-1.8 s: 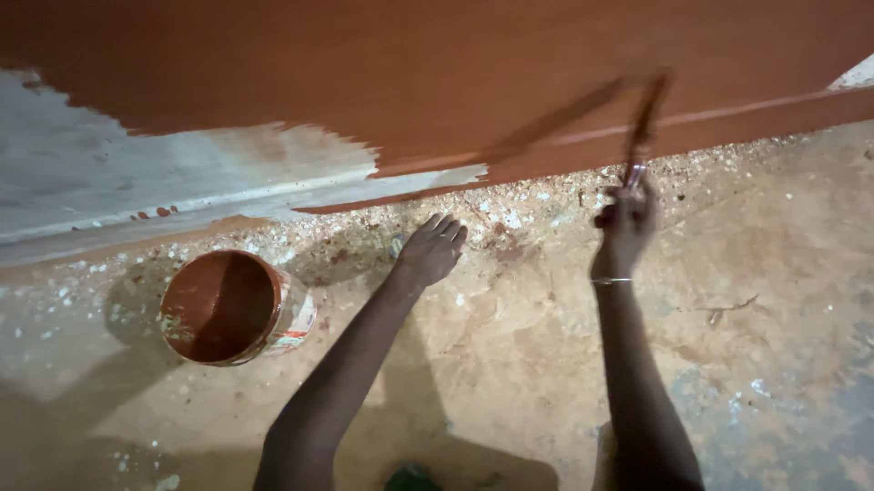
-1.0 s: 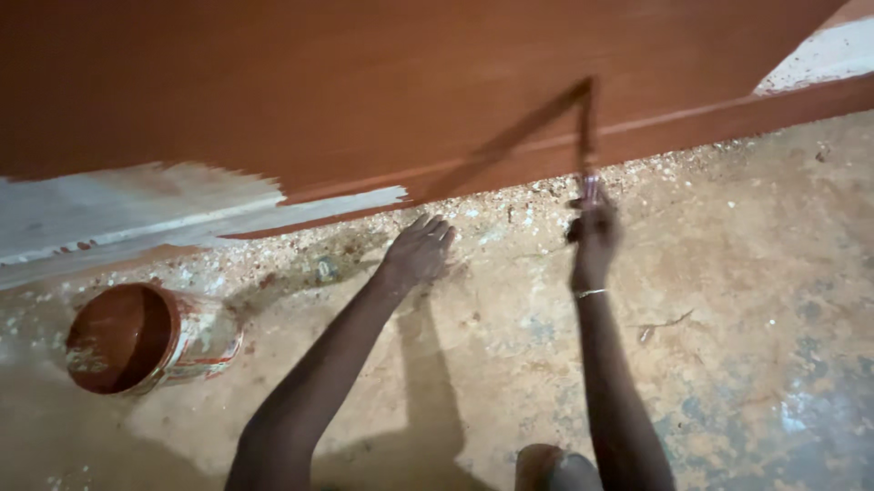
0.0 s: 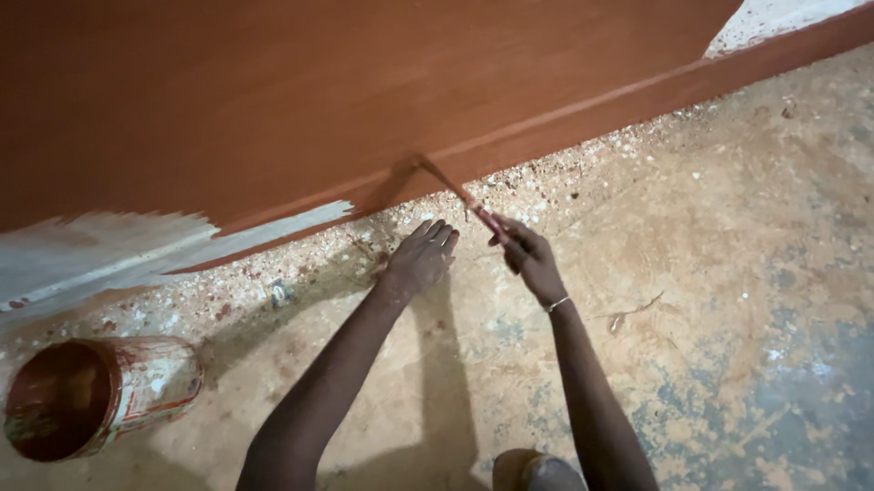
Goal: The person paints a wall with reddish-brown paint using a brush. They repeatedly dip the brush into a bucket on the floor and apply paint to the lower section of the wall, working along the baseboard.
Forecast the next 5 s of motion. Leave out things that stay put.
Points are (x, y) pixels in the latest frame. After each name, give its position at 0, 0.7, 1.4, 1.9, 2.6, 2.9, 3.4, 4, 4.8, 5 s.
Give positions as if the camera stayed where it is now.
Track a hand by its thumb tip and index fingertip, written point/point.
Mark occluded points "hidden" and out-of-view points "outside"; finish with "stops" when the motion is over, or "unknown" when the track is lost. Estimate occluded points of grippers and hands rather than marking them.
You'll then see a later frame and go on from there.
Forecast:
paintbrush with red handle: (467, 200) (490, 207) (453, 232) (456, 217) (385, 246) (384, 252) (233, 274) outside outside outside
left hand: (446, 260)/(452, 233) (450, 266)/(451, 241) (433, 263)/(432, 245) (419, 270)/(418, 258) (359, 288)/(360, 273) (326, 309)/(328, 293) (157, 352)/(167, 344) outside (9, 469)/(25, 471) (12, 468)/(26, 471)
right hand: (507, 234)/(501, 214) (529, 238)/(523, 220) (486, 257)/(481, 241) (478, 255)/(475, 241) (414, 278)/(413, 265) (409, 286)/(408, 272) (284, 308)/(278, 296) outside outside outside

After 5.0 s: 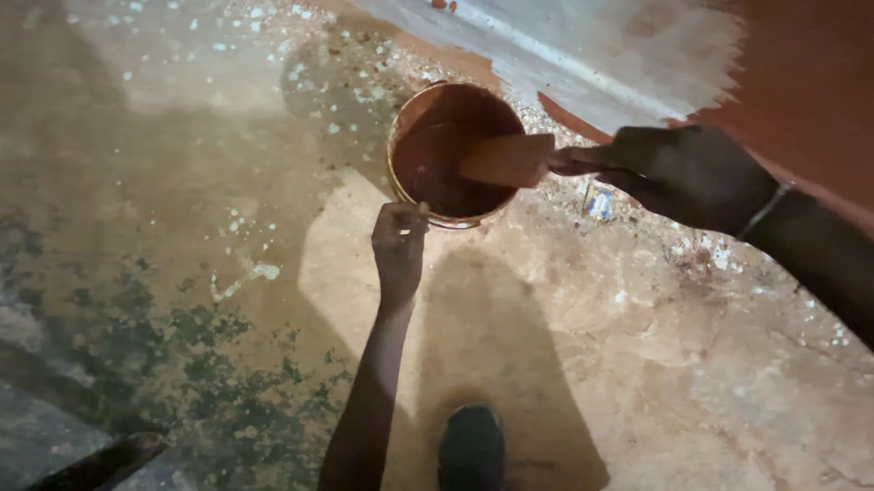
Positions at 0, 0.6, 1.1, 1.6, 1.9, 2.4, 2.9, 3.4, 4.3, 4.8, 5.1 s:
paintbrush with red handle: (535, 161) (628, 170) (559, 185) (590, 193) (660, 159) (584, 193) (604, 206) (584, 212) (594, 208) (687, 273) (692, 301)
left hand: (424, 207)/(418, 214) (424, 209)/(416, 218) (421, 206)/(413, 215) (423, 208)/(415, 215) (425, 207)/(417, 217) (424, 206)/(416, 213) (425, 207)/(418, 212) (427, 207)/(419, 214) (422, 208)/(414, 211) (580, 272)/(573, 259) (630, 240)/(644, 215)
right hand: (601, 183)/(559, 163) (702, 212)/(664, 176) (622, 186)/(599, 212) (644, 200)/(651, 228) (733, 197)/(698, 179) (654, 218)/(609, 195) (670, 238)/(649, 205) (646, 215)/(611, 233) (656, 245)/(631, 217) (677, 317)/(683, 304) (675, 333)/(677, 323)

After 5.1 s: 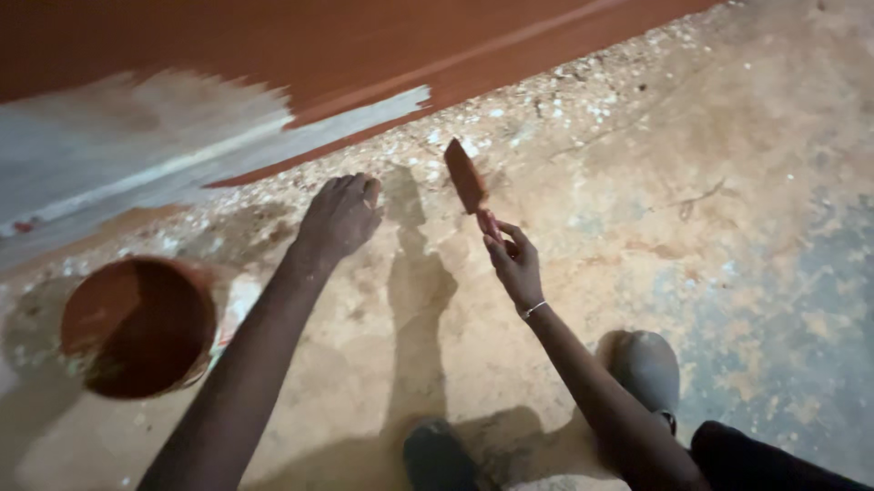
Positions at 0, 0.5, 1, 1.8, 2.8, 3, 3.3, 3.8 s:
paintbrush with red handle: (478, 202) (483, 186) (488, 183) (480, 151) (496, 148) (502, 152) (441, 177) (431, 181)
left hand: (380, 215)/(372, 187) (397, 204)/(390, 168) (402, 201)/(395, 163) (390, 198)/(381, 165) stops
right hand: (486, 238)/(489, 225) (495, 223)/(500, 208) (496, 215)/(502, 202) (492, 192)/(499, 180) (499, 185)/(504, 171) (498, 189)/(504, 179) (470, 207)/(474, 190) (458, 207)/(462, 192)

